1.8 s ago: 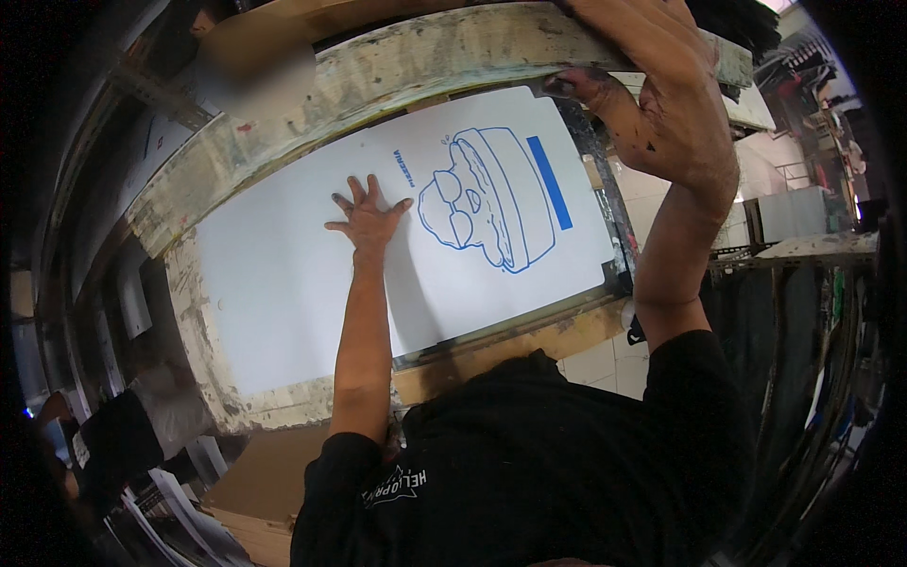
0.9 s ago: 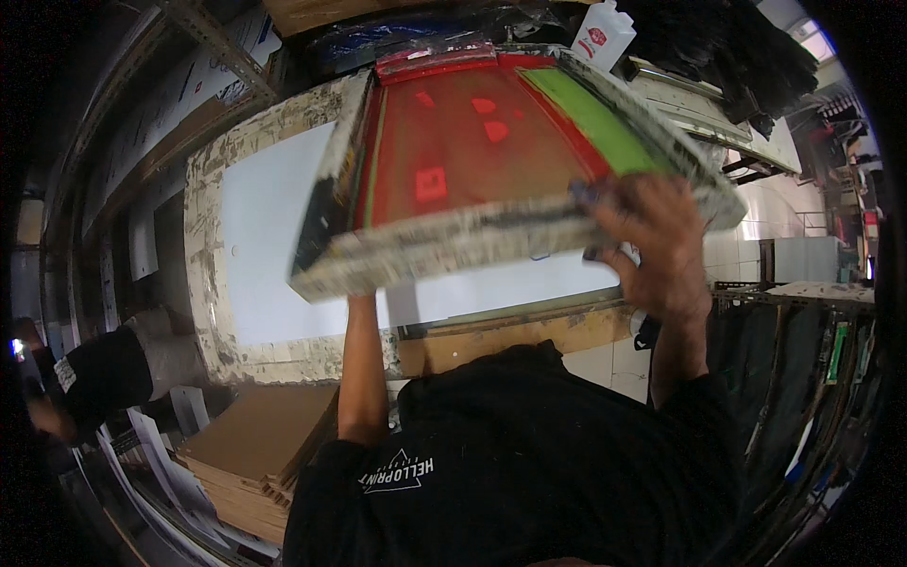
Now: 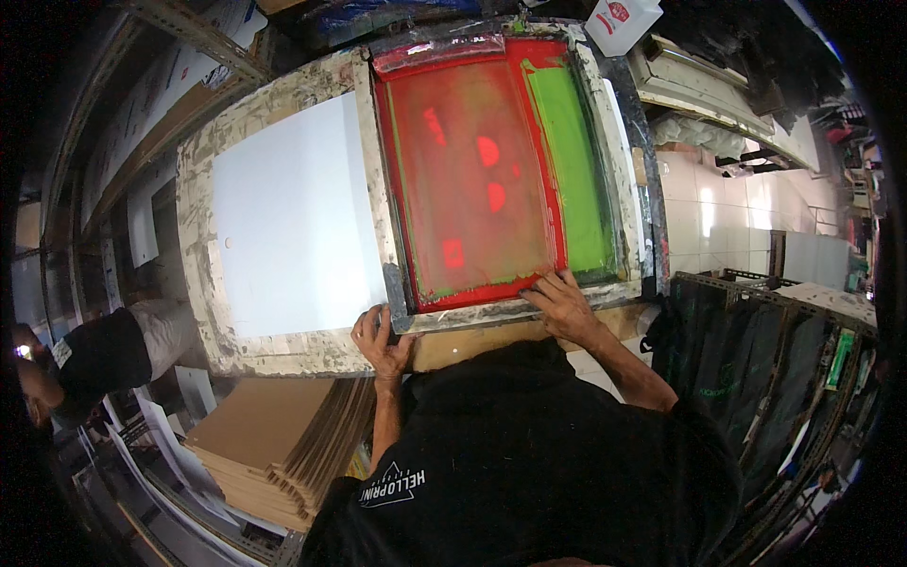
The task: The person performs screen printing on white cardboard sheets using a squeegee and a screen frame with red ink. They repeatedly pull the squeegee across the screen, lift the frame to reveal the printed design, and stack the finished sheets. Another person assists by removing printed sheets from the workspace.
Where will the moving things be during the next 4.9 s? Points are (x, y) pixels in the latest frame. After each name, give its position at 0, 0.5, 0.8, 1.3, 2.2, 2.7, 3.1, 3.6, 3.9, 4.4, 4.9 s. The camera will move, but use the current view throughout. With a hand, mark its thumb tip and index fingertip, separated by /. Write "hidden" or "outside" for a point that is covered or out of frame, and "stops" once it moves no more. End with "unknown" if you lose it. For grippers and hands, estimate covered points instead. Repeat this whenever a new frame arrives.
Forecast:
wooden screen printing frame with red ink: (499, 173) (496, 176) (494, 175) (492, 175) (491, 176) (494, 173) (499, 170) (493, 166) (490, 165) (479, 165) (480, 168)
ink-stained squeegee: (438, 51) (438, 51) (438, 51) (438, 51) (438, 51) (438, 51) (438, 51) (436, 52) (436, 43) (472, 255) (478, 271)
left hand: (414, 330)/(387, 305) (410, 332)/(369, 307) (373, 328)/(329, 316) (376, 329)/(334, 316) (378, 326)/(335, 314) (392, 346)/(341, 321) (417, 328)/(391, 309) (436, 336)/(395, 310) (437, 334)/(397, 308) (434, 323)/(395, 303) (430, 322)/(402, 303)
right hand: (546, 313)/(526, 294) (543, 317)/(525, 296) (542, 322)/(524, 298) (538, 321)/(521, 300) (540, 322)/(522, 300) (540, 319)/(522, 293) (544, 323)/(526, 282) (446, 54)/(428, 25) (443, 55)/(427, 39) (490, 251)/(469, 233) (498, 278)/(465, 243)

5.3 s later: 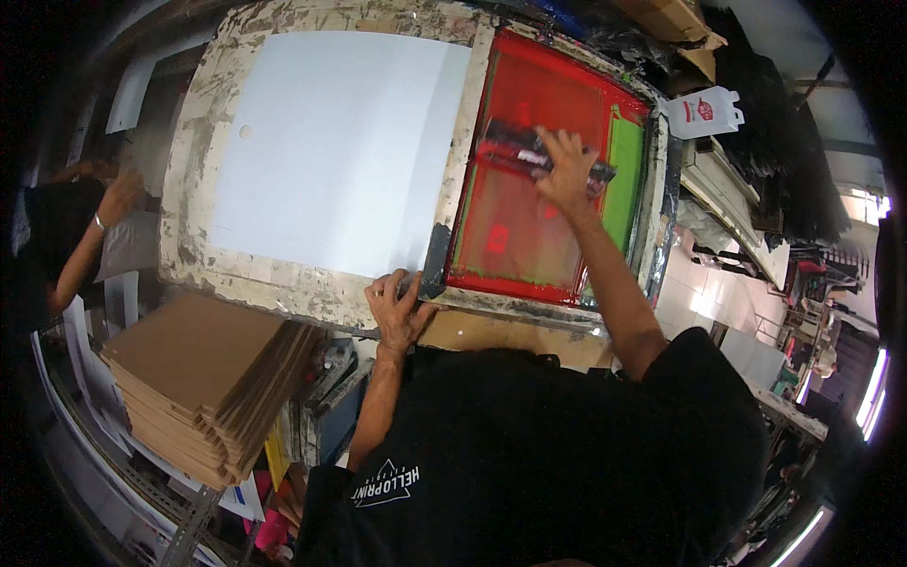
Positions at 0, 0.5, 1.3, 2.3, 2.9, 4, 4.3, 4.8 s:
wooden screen printing frame with red ink: (550, 173) (555, 176) (657, 180) (681, 101) (666, 90) (700, 95) (711, 88) (732, 129)
ink-stained squeegee: (546, 155) (560, 59) (591, 58) stops
white cardboard sheet with cartoon print: (194, 347) (194, 347) (194, 347) (206, 343) (209, 343) (263, 221) (329, 203) (375, 206)
left hand: (440, 306)/(420, 275) (440, 313)/(419, 281) (487, 166)/(411, 93) (176, 380)/(154, 383) (175, 371)/(171, 373) (424, 253)/(420, 199) (577, 271)/(588, 231) (402, 194)/(370, 146)
right hand: (537, 172)/(538, 127) (550, 66)/(553, 28) (715, 271)/(735, 207) (786, 220)/(801, 173) (781, 214)/(796, 170) (786, 200)/(800, 155) (790, 201)/(808, 162) (790, 216)/(816, 175)

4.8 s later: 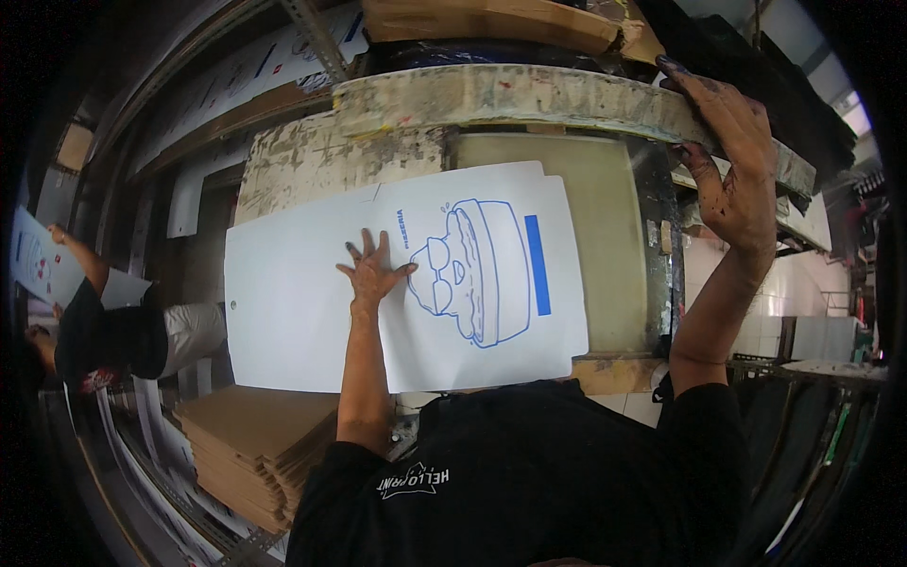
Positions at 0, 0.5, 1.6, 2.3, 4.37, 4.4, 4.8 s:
wooden screen printing frame with red ink: (567, 102) (572, 95) (557, 108) (551, 227) (538, 229) stops
white cardboard sheet with cartoon print: (404, 283) (454, 239) (469, 242) (366, 234) hidden hidden (361, 234)
left hand: (417, 268)/(384, 233) (492, 220)/(465, 179) (505, 220)/(481, 178) (371, 325)/(344, 314) unknown
right hand: (691, 138)/(675, 73) (705, 135)/(684, 73) (635, 143)/(643, 56) (565, 361)/(549, 334) (552, 360)/(538, 340) stops

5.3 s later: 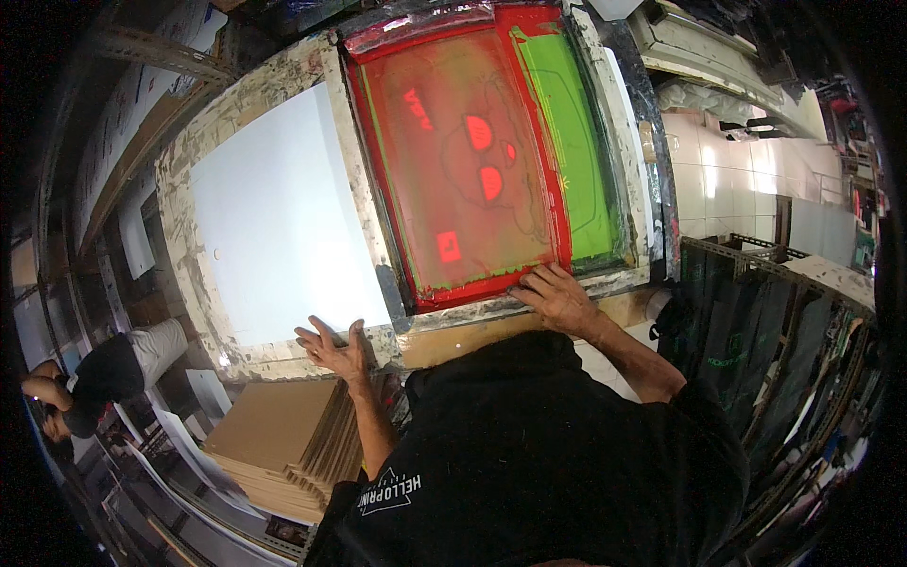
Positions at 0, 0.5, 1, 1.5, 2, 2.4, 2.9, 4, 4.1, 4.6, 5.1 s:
ink-stained squeegee: (419, 24) (419, 24) (419, 24) (419, 24) (419, 24) (419, 24) (419, 24) (413, 22) (410, 18) (469, 202) (482, 270)
right hand: (535, 307)/(514, 289) (536, 310)/(514, 291) (537, 311)/(515, 291) (541, 305)/(516, 285) (538, 300)/(516, 277) (536, 303)/(513, 283) (534, 311)/(511, 280) (429, 22)/(404, 5) (428, 23)/(403, 8) (482, 202)/(460, 185) (498, 273)/(460, 239)

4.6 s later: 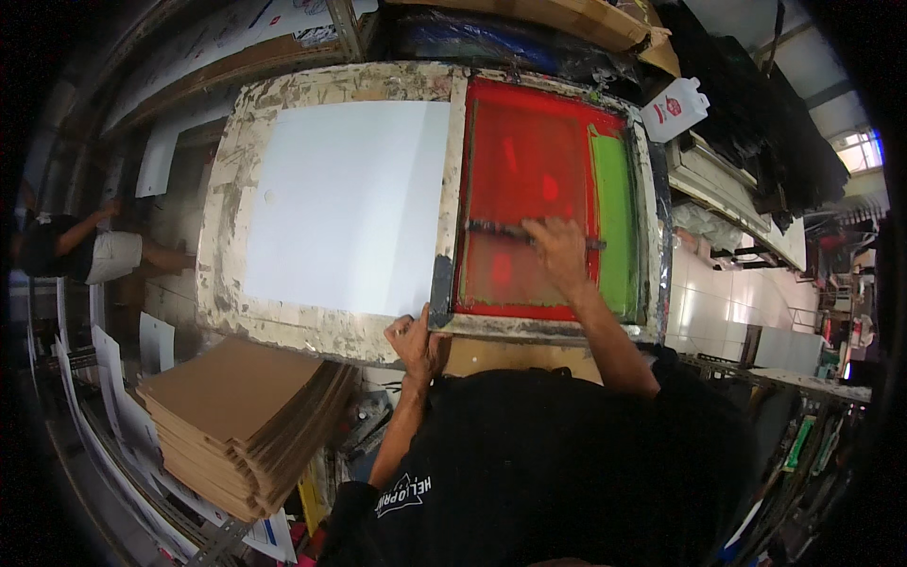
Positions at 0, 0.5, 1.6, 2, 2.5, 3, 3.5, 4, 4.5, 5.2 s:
wooden screen printing frame with red ink: (546, 198) (544, 205) (541, 208) (542, 211) (568, 134) (557, 92) (676, 91) (632, 73) (631, 83) (614, 89)
ink-stained squeegee: (534, 234) (527, 291) (522, 87) (526, 90) hidden hidden hidden hidden hidden hidden
white cardboard sheet with cartoon print: (351, 206) (351, 206) (351, 206) (351, 206) (351, 206) (435, 221) (447, 244) (447, 244) (447, 244) hidden
left hand: (438, 325)/(422, 303) (440, 327)/(428, 303) (430, 337)/(420, 318) (422, 334)/(394, 310) (299, 266)/(295, 271) (297, 290)/(311, 293) (220, 377)/(209, 396) (213, 420)/(202, 432) (219, 415)/(207, 417) (220, 418)/(202, 422)
right hand: (538, 241)/(528, 222) (529, 305)/(512, 264) (523, 100)/(519, 59) (581, 267)/(555, 194) (708, 201)/(704, 136) (711, 168)/(705, 101) (780, 172)/(785, 126) (772, 157)/(774, 114) (771, 156)/(770, 115) (762, 159)/(762, 117)

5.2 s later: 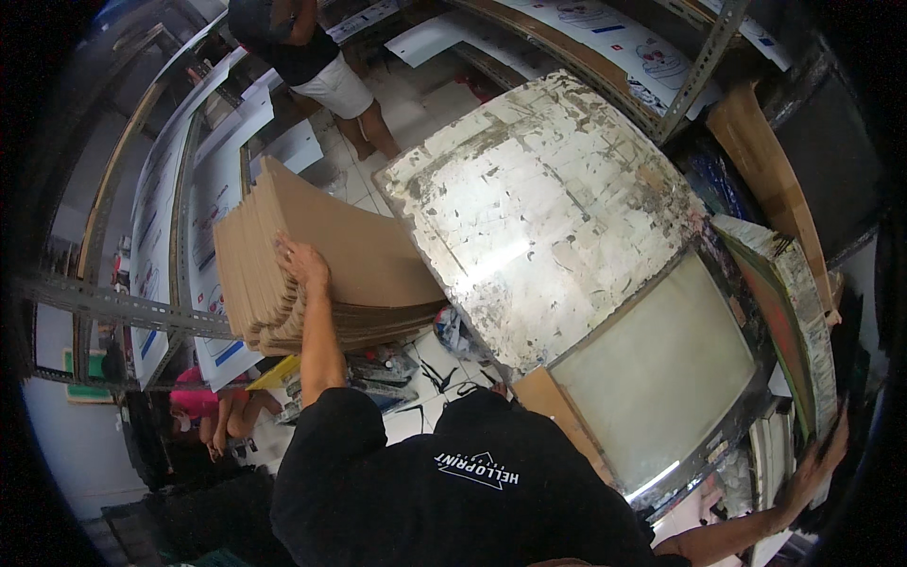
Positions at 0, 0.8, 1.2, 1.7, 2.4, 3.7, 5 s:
wooden screen printing frame with red ink: (782, 319) (788, 319) (792, 316) (787, 323) (784, 323) (788, 325) (811, 347)
white cardboard sheet with cartoon print: (347, 241) (345, 247) (344, 247) (357, 247) (355, 243) (340, 117) (583, 305)
left hand: (309, 247)/(292, 234) (305, 264)/(288, 254) (318, 266)/(296, 250) (330, 241)/(326, 242) (330, 240)/(321, 232) (349, 222)/(344, 226) (598, 314)/(599, 260)

